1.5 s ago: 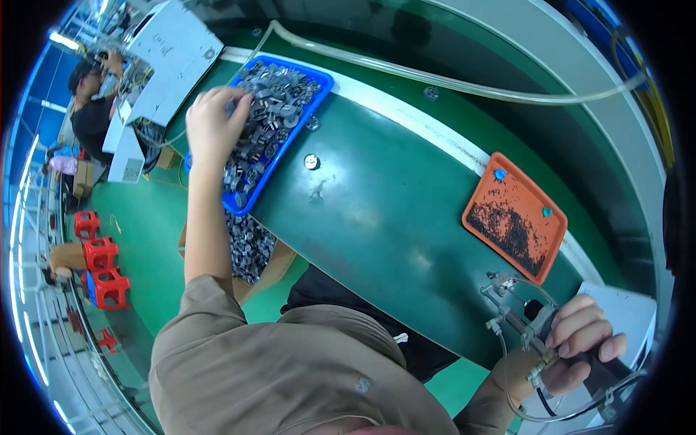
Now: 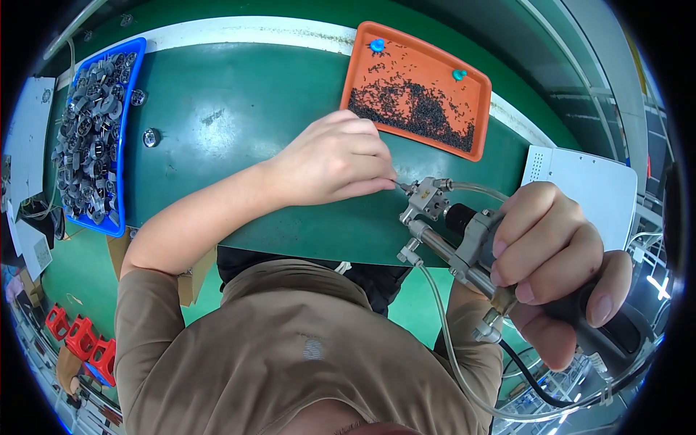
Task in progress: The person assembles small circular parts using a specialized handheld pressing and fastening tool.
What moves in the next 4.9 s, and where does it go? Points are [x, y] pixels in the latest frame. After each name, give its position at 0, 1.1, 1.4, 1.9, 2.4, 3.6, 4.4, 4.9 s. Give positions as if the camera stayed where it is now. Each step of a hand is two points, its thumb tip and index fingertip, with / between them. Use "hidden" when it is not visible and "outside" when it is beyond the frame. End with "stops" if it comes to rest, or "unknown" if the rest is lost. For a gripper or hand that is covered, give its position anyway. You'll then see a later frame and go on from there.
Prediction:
handheld pneumatic screwdriver: [500, 256] [502, 231] [476, 223] [463, 252] [521, 284] [484, 222] [443, 216] [437, 211]
left hand: [381, 187]/[383, 172] [355, 184]/[358, 175] [353, 191]/[357, 179] [371, 188]/[375, 181] [363, 142]/[369, 133] [351, 185]/[357, 176] unknown
right hand: [527, 398]/[587, 321] [567, 349]/[616, 269] [559, 343]/[595, 259] [514, 375]/[575, 296] [557, 397]/[607, 346] [567, 341]/[595, 261] [522, 342]/[539, 258] [514, 332]/[531, 253]

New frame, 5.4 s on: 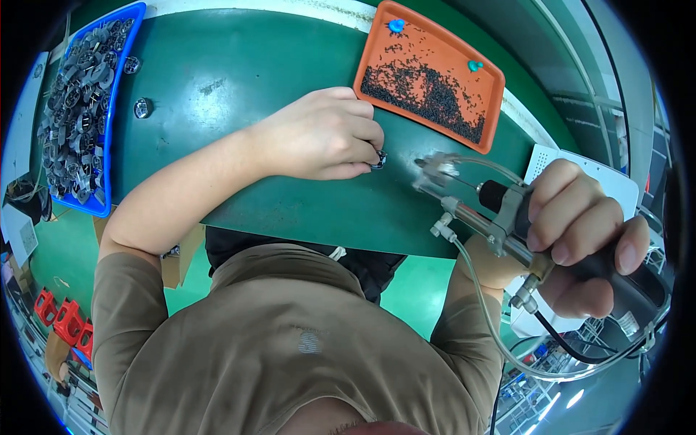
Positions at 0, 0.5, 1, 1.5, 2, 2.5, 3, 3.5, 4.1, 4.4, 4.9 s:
handheld pneumatic screwdriver: [522, 223] [495, 217] [465, 216] [455, 211] [545, 256] [529, 221] [520, 212] [513, 220] [525, 217] [538, 231] [539, 230]
small round plug part: [378, 160] [381, 159] [382, 159] [378, 155] [299, 53] hidden hidden hidden hidden hidden hidden
small round plug part: [142, 108] [142, 108] [142, 108] [142, 108] [142, 108] [142, 108] [142, 108] [142, 108] [244, 113] [299, 116] [299, 116]
small round plug part: hidden hidden hidden hidden outside outside outside outside outside outside [368, 88]
left hand: [362, 169]/[369, 160] [362, 167]/[370, 158] [362, 168]/[371, 159] [359, 163]/[369, 155] [280, 76]/[283, 70] [92, 87]/[99, 70] [135, 64]/[143, 49] [101, 75]/[123, 51] [226, 121]/[243, 102] outside [349, 104]/[346, 92]
right hand: [592, 331]/[623, 265] [577, 331]/[606, 261] [537, 347]/[570, 269] [524, 347]/[555, 271] [592, 339]/[616, 298] [583, 306]/[604, 253] [583, 304]/[604, 242] [569, 314]/[600, 254] [575, 322]/[609, 260] [577, 338]/[615, 279] [578, 357]/[628, 286]

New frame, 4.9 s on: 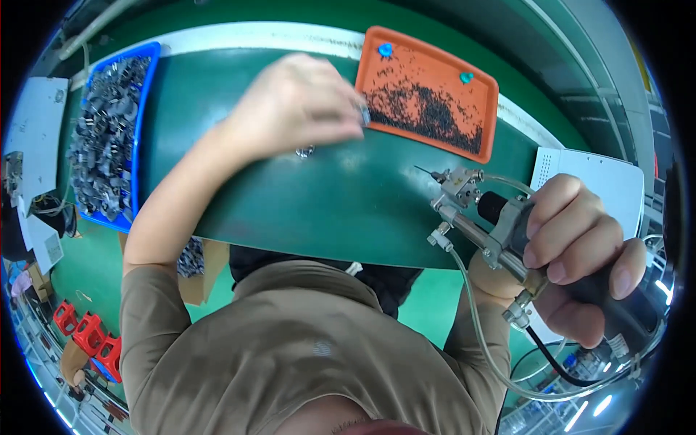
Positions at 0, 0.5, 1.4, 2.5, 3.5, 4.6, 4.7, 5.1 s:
handheld pneumatic screwdriver: [515, 231] [461, 217] [444, 210] [454, 225] [404, 218] [508, 249] [505, 254] [498, 217]
small round plug part: [362, 114] [380, 180] [381, 178] [381, 176] [377, 175] hidden hidden hidden
small round plug part: hidden hidden hidden hidden [198, 8] [198, 8] outside [361, 121]
left hand: [348, 130]/[344, 119] [363, 191]/[366, 182] [363, 183]/[361, 182] [365, 184]/[371, 174] [363, 185]/[355, 181] [276, 11]/outside [296, 5]/outside [352, 137]/[349, 127]
right hand: [570, 358]/[617, 278] [540, 329]/[560, 250] [511, 331]/[528, 254] [533, 347]/[558, 268] [471, 303]/[498, 227] [549, 351]/[596, 282] [543, 358]/[593, 289] [569, 341]/[605, 266]

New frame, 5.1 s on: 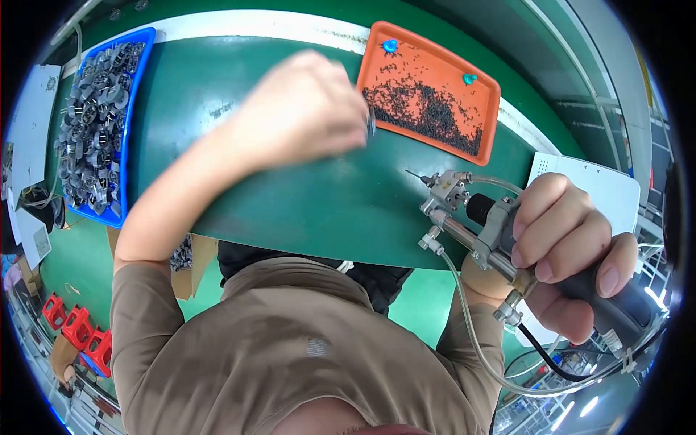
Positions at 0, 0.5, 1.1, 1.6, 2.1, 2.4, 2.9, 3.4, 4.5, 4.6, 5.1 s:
handheld pneumatic screwdriver: [503, 231] [459, 227] [450, 224] [448, 220] [502, 240] [488, 240] [446, 237] [431, 230] [488, 252] [494, 246] [496, 240]
small round plug part: [295, 140] [295, 140] [295, 140] [295, 140] [295, 140] [295, 140] [295, 140] [295, 140] [295, 140] [295, 140] [374, 173]
small round plug part: [369, 123] [374, 179] [374, 180] [375, 177] [377, 181] [372, 182] [374, 182] [374, 177] hidden hidden hidden
left hand: [350, 135]/[348, 125] [354, 190]/[358, 181] [361, 189]/[362, 181] [359, 188]/[361, 179] [363, 190]/[367, 182] [357, 186]/[366, 177] [359, 187]/[364, 179] [356, 184]/[365, 174] [103, 72]/[99, 60] [242, 142]/[249, 122] [358, 184]/[365, 175]
right hand: [565, 352]/[604, 286] [524, 344]/[554, 276] [518, 344]/[543, 274] [508, 343]/[541, 272] [577, 342]/[606, 275] [569, 351]/[600, 284] [524, 358]/[556, 286] [501, 356]/[533, 289] [549, 396]/[613, 287] stops

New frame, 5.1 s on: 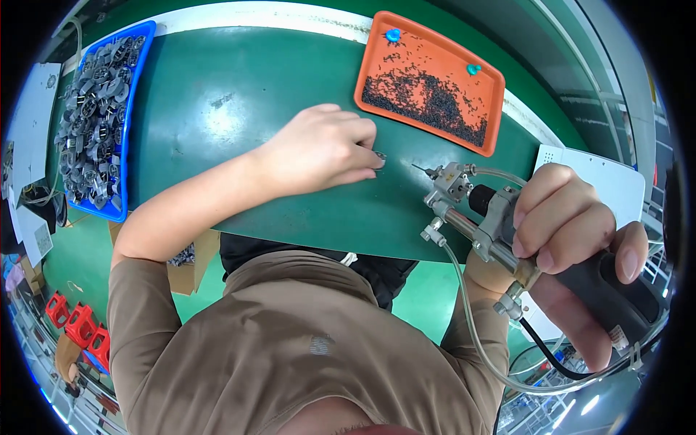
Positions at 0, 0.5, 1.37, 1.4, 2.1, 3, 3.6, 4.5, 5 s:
handheld pneumatic screwdriver: [506, 223] [518, 242] [549, 251] [547, 240] [514, 227] [520, 223] [495, 211] [464, 204] [465, 196]
small round plug part: hidden hidden outside outside hidden [286, 103] stops
left hand: [362, 172]/[370, 163] [420, 187]/[433, 171] outside outside [330, 135]/[357, 107] [380, 156]/[374, 140] [370, 178]/[377, 171] [372, 177]/[376, 169] [375, 177]/[377, 168]
right hand: [560, 389]/[629, 275] [563, 402]/[632, 309] [583, 322]/[646, 286] [586, 309]/[645, 275] [578, 322]/[621, 290] [554, 300]/[608, 260] [560, 276]/[601, 251] [519, 271]/[563, 244] [508, 229]/[552, 211]

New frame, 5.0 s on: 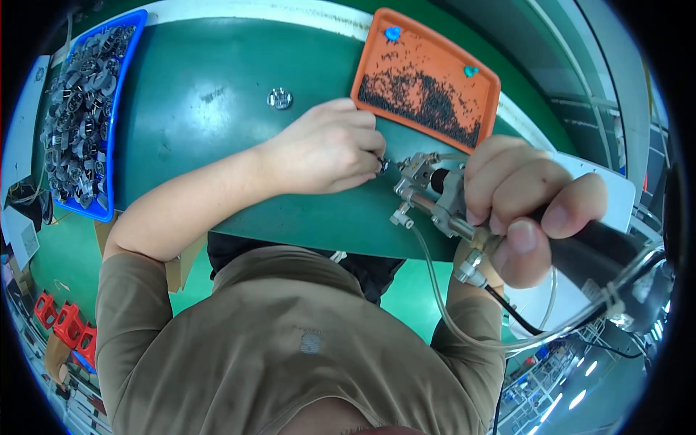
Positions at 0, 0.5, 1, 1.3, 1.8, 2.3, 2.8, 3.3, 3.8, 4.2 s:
handheld pneumatic screwdriver: [470, 203] [498, 213] [481, 227] [474, 238] [472, 237] [460, 219] [458, 222] [439, 220] [535, 258] [536, 256]
small round plug part: [382, 165] [380, 161] [383, 162] [383, 160] [384, 160] [383, 160] [384, 162] [376, 159] [141, 12] hidden
left hand: [367, 174]/[369, 165] [368, 172]/[372, 163] [369, 179]/[374, 166] [372, 179]/[374, 170] [369, 180]/[373, 169] [365, 172]/[374, 162] [368, 171]/[375, 163] [362, 170]/[369, 163] [155, 16]/[156, 9] [145, 12]/[140, 8]
right hand: [510, 237]/[554, 221] [555, 270]/[597, 246] [537, 296]/[577, 276] [532, 323]/[576, 305] [525, 331]/[573, 302] [509, 296]/[561, 271] [509, 295]/[556, 275] [471, 263]/[528, 249] [571, 310]/[611, 289] [557, 311]/[610, 294]

